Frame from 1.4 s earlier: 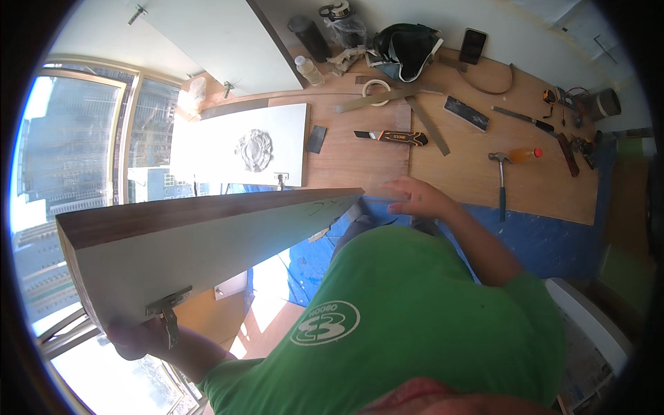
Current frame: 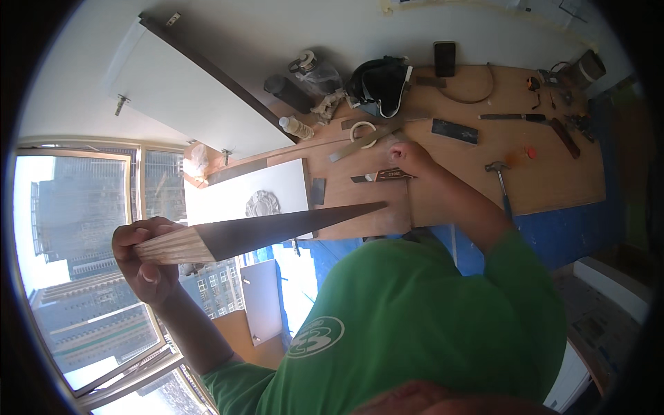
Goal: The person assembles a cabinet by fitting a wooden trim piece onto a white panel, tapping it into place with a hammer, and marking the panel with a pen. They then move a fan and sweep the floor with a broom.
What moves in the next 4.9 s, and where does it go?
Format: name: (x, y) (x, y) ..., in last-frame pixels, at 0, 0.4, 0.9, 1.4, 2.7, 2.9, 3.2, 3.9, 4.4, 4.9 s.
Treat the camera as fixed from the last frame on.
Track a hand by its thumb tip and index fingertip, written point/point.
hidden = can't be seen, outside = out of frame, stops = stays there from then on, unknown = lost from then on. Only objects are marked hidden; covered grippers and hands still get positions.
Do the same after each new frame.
white and wood-grain cabinet panel with hinges: (265, 230) (263, 230) (260, 232) (230, 242) (195, 268) stops
long wood-grain trim strip: (366, 141) (365, 140) (369, 98) (364, 37) (163, 232) (164, 228) (160, 236) stops
left hand: (147, 291)/(141, 230) (144, 277)/(145, 240) (158, 286)/(153, 214) (174, 268)/(165, 210) (156, 257)/(133, 207) (157, 253)/(137, 203) (161, 253)/(141, 204) (165, 250)/(144, 204) stops
right hand: (393, 165)/(386, 160) (384, 134)/(380, 127) (402, 127)/(396, 123) (403, 87)/(395, 64) (247, 240)/(188, 193) (243, 236)/(186, 188) (224, 247)/(163, 208) stops

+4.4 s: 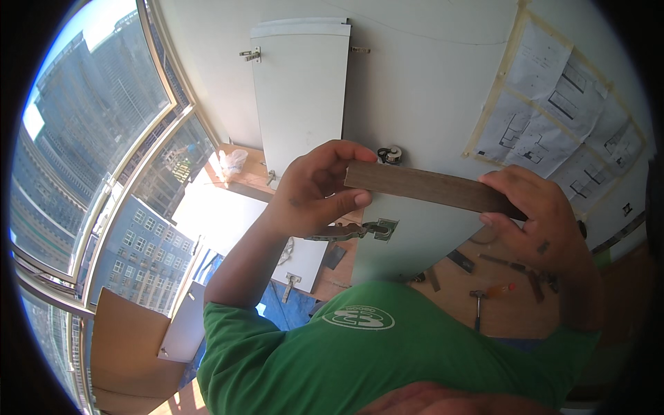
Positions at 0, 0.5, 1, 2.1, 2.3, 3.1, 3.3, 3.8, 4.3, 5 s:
white and wood-grain cabinet panel with hinges: (412, 228) (412, 229) (411, 230) (411, 229) (412, 230) (428, 230) (427, 229) (426, 230) stops
right hand: (489, 218)/(488, 183) (492, 218)/(490, 182) (492, 220)/(490, 184) (494, 223)/(492, 187) (493, 220)/(492, 186) (504, 223)/(506, 196) (502, 222)/(505, 199) (500, 228)/(502, 196) (499, 230)/(501, 198) (501, 229)/(503, 202)

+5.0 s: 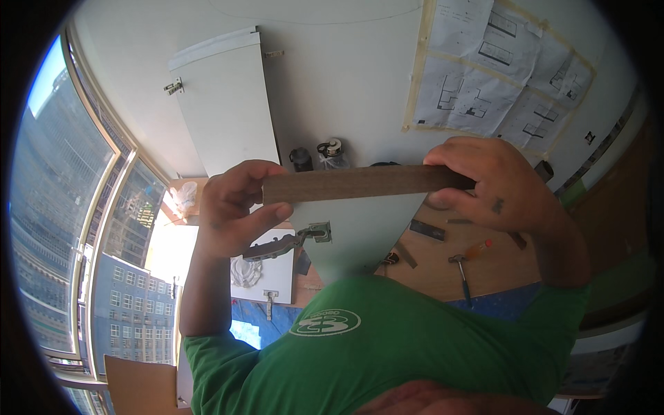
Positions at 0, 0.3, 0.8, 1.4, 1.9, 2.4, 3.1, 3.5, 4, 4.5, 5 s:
white and wood-grain cabinet panel with hinges: (360, 226) (357, 227) (349, 230) (349, 229) (362, 232) (361, 224) (363, 221) (385, 229) (403, 234) (379, 251) (353, 231)
long wood-grain trim strip: (373, 181) (375, 183) (370, 184) (372, 187) (380, 200) (382, 187) (397, 189) (416, 197) (437, 176) (367, 163) (355, 150)
left hand: (286, 210)/(282, 173) (287, 211)/(283, 176) (290, 216)/(285, 174) (305, 192)/(304, 182) (340, 210)/(334, 196) (376, 194)/(327, 183) (385, 196)/(367, 184) (402, 206)/(381, 204) (401, 218)/(348, 181) (358, 210)/(299, 171) (301, 212)/(261, 172)
right hand: (443, 199)/(438, 170) (443, 198)/(438, 167) (443, 197)/(435, 163) (443, 206)/(438, 172) (424, 211)/(430, 196) (412, 192)/(432, 187) (440, 187)/(444, 187) (452, 163)/(460, 156) (502, 214)/(494, 230) (458, 303)/(465, 301) (462, 300)/(468, 296)

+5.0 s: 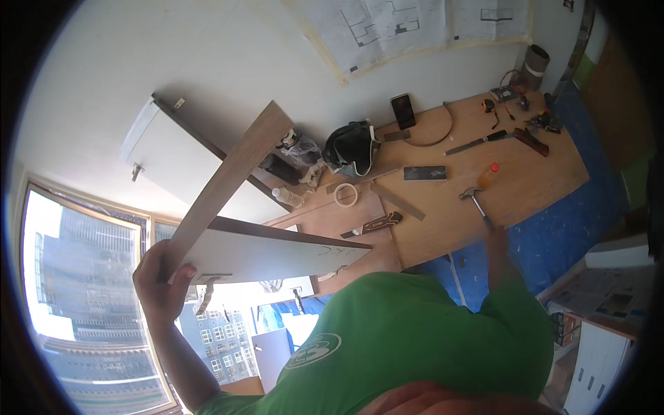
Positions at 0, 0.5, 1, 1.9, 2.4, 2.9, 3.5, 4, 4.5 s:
white and wood-grain cabinet panel with hinges: (265, 252) (222, 253) (194, 276) (219, 252) (236, 253) (235, 253) (239, 250) (243, 249) (241, 254)
long wood-grain trim strip: (230, 178) (198, 189) (177, 229) (187, 222) (182, 221) (185, 233) stops
claw hammer: (480, 209) (476, 215) (436, 230) (146, 272) (147, 261) (198, 168) (204, 156) (189, 183) (164, 261)
left hand: (194, 269)/(167, 247) (185, 278)/(162, 247) (199, 277)/(162, 228) (225, 268)/(193, 213) (230, 282)/(199, 219) (232, 282)/(205, 222) (236, 288)/(207, 226) (239, 289)/(209, 227) (226, 280)/(216, 231)
right hand: (490, 235)/(496, 228) (480, 234)/(482, 236) (452, 234)/(446, 238) (163, 297)/(194, 248) (156, 292)/(198, 271) (199, 178)/(229, 194) (202, 163)/(231, 183) (189, 199)/(221, 222) (166, 275)/(203, 296)

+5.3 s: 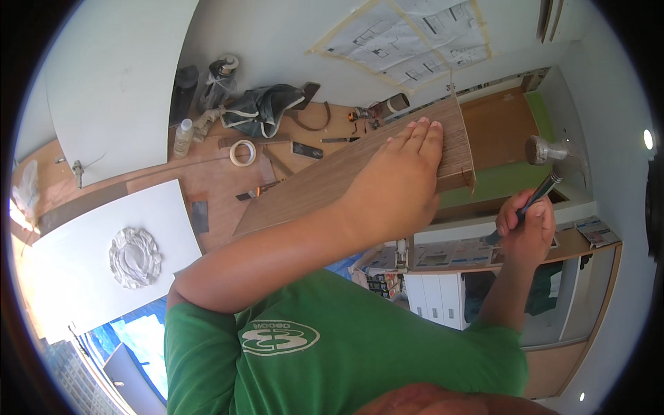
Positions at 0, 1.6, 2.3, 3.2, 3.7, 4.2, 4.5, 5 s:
white and wood-grain cabinet panel with hinges: (358, 171) (383, 170) (399, 151) (402, 147) (392, 160) (408, 145) (406, 140) (393, 148)
long wood-grain trim strip: (465, 130) (422, 112) (425, 100) (427, 98) (425, 102) (429, 106) (422, 107) (411, 102)
claw hammer: (547, 185) (472, 146) (470, 124) (472, 116) (454, 130) (429, 151) (432, 139) (430, 99)
left hand: (425, 188)/(431, 124) (386, 174)/(402, 119) (392, 163)/(391, 150) (391, 164)/(393, 150) (387, 169)/(392, 155) (398, 172)/(393, 171) (387, 171)/(391, 157) (377, 167)/(388, 147)
right hand: (541, 203)/(514, 203) (479, 174)/(469, 179) (477, 144)/(466, 154) (473, 139)/(461, 147) (463, 164)/(446, 181) (442, 189)/(430, 194) (444, 172)/(436, 184) (440, 126)/(429, 144)

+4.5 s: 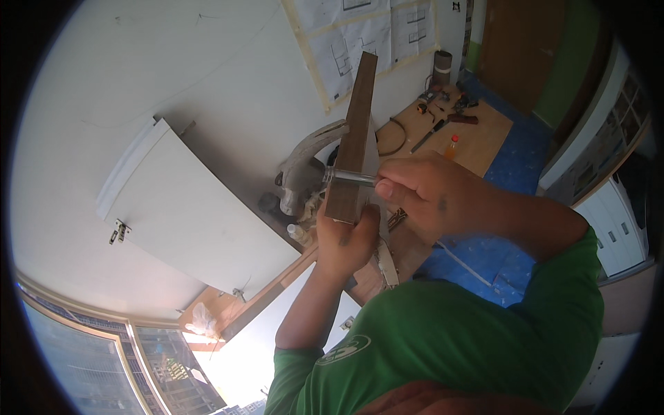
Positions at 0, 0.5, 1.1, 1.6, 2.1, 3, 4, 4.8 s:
white and wood-grain cabinet panel with hinges: (368, 168) (367, 182) (366, 181) (376, 190) (382, 170) (392, 136) (377, 214) (380, 209)
long wood-grain trim strip: (356, 132) (347, 137) (348, 133) (365, 133) (404, 71) (396, 112) (408, 135) (405, 129)
claw hammer: (348, 176) (354, 119) (425, 126) (403, 141) hidden hidden (494, 90) (417, 80)
left hand: (370, 205)/(368, 192) (364, 207)/(362, 185) (373, 201)/(366, 184) (363, 232)/(317, 166) (485, 386)/(527, 282) outside/(453, 397) (415, 211)/(387, 151) (424, 211)/(391, 156)
right hand: (380, 189)/(399, 193) (380, 129)/(400, 142) (405, 116)/(395, 118) (387, 140)/(382, 142) (402, 144)/(406, 149) (400, 147)/(407, 156) (496, 100)/(484, 102) (432, 93)/(446, 103)

